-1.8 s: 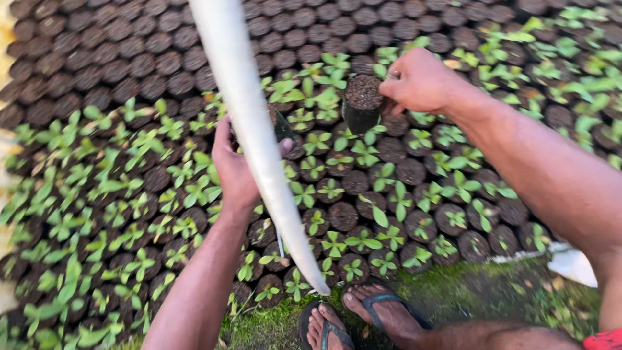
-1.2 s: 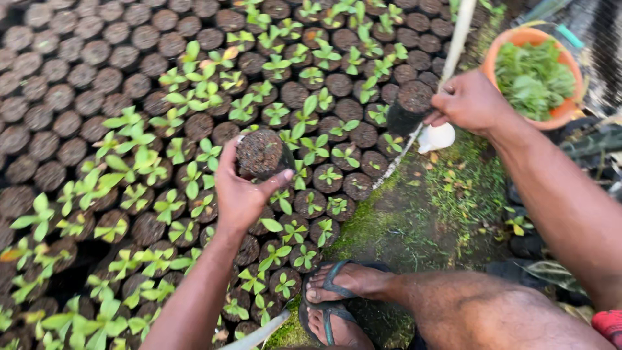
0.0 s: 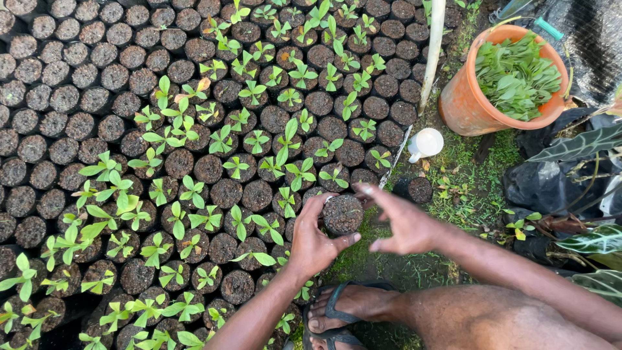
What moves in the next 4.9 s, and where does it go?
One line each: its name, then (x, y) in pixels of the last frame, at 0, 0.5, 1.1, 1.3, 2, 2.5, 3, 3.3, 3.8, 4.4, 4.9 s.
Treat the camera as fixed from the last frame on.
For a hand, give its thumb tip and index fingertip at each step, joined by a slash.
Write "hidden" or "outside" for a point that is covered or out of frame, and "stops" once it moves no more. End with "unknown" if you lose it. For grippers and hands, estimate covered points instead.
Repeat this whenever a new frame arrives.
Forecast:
black soil-filled bag: (341, 215) (355, 225) (380, 216) (371, 219) hidden hidden hidden hidden hidden hidden hidden
left hand: (358, 237)/(338, 196) (366, 256)/(341, 207) (333, 226)/(306, 192) (286, 224)/(257, 201) outside outside outside outside outside outside outside
right hand: (373, 249)/(365, 186) (350, 251)/(349, 204) (387, 235)/(369, 204) (387, 241)/(361, 210) (132, 330)/(122, 322) outside outside outside outside outside outside

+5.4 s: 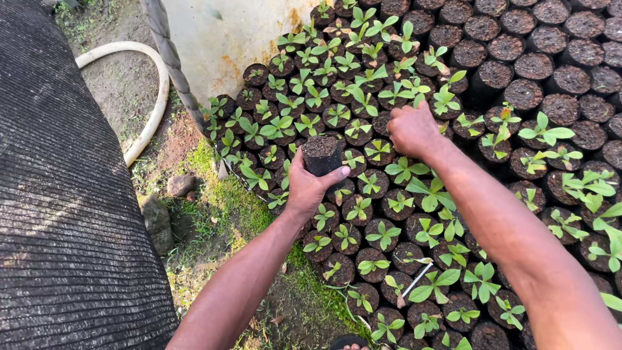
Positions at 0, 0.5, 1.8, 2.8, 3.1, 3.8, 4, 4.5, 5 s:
black soil-filled bag: (322, 156) (319, 160) outside outside outside outside outside outside outside
black soil-filled bag: (385, 124) (386, 125) outside outside outside outside stops
left hand: (347, 171)/(327, 145) (344, 173)/(324, 149) outside outside outside outside outside outside outside
right hand: (398, 136)/(397, 136) (398, 138)/(393, 138) outside outside outside outside outside outside outside

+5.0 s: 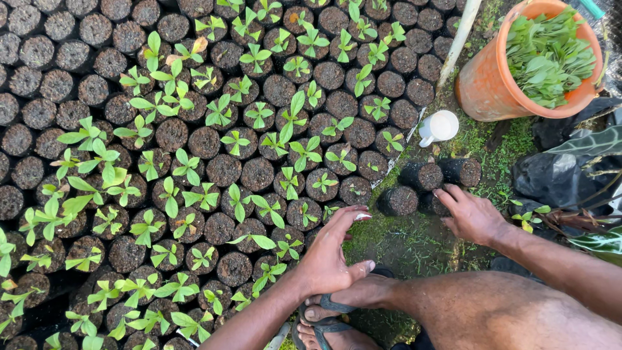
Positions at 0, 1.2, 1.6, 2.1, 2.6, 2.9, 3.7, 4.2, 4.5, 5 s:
black soil-filled bag: (434, 202) (415, 247) stops
black bag with seedling: (390, 142) (389, 159) (349, 169) (81, 268) outside outside outside outside outside outside
left hand: (369, 266)/(369, 214) (335, 245)/(326, 205) (274, 267)/(253, 236) (91, 338)/(55, 339) outside outside outside outside outside outside
right hand: (446, 223)/(435, 189) (408, 151)/(414, 162) (375, 141)/(379, 151) (113, 222)/(139, 221) outside outside outside outside outside outside

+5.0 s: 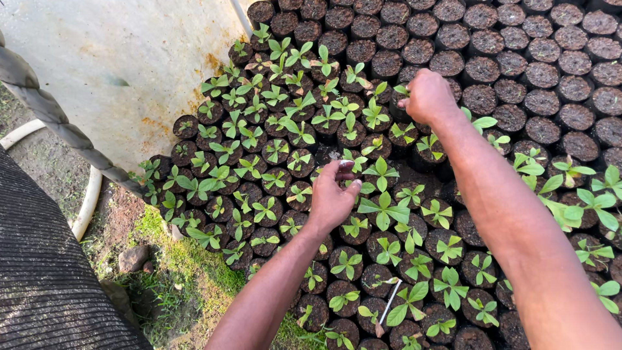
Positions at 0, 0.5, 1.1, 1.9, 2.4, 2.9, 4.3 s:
black bag with seedling: outside outside outside outside outside outside (608, 258)
left hand: (357, 183)/(351, 164) (361, 186)/(355, 167) (368, 187)/(361, 169) (508, 245)/(515, 222) outside outside (446, 245)/(450, 225)
right hand: (397, 106)/(410, 90) (399, 118)/(408, 102) (406, 114)/(407, 105) (511, 221)/(525, 221) outside outside outside

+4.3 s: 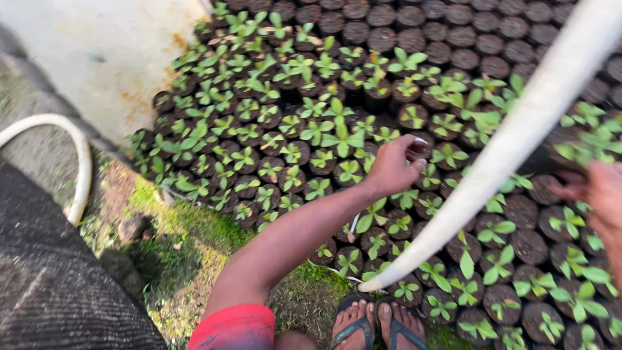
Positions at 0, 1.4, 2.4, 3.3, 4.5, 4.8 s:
black bag with seedling: (564, 154) (284, 99) (292, 98) hidden hidden hidden
left hand: (422, 164)/(422, 146) (283, 122)/(273, 97) (291, 125)/(285, 104) outside (616, 291)/outside (536, 206)/(531, 187)
right hand: (588, 186)/(594, 188) (294, 94)/(303, 100) (301, 103)/(300, 89) outside outside outside

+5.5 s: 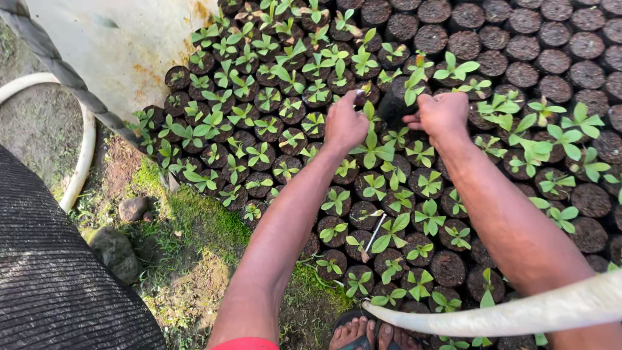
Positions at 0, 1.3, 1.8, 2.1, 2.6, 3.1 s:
black bag with seedling: (401, 98) (400, 107) (379, 107) (412, 96) hidden hidden
left hand: (358, 113)/(360, 93) (374, 118)/(388, 95) (367, 127)/(370, 103) (407, 111)/(409, 89) outside outside
right hand: (419, 94)/(416, 108) (400, 121)/(411, 93) (386, 120)/(388, 112) (408, 114)/(418, 101) outside outside

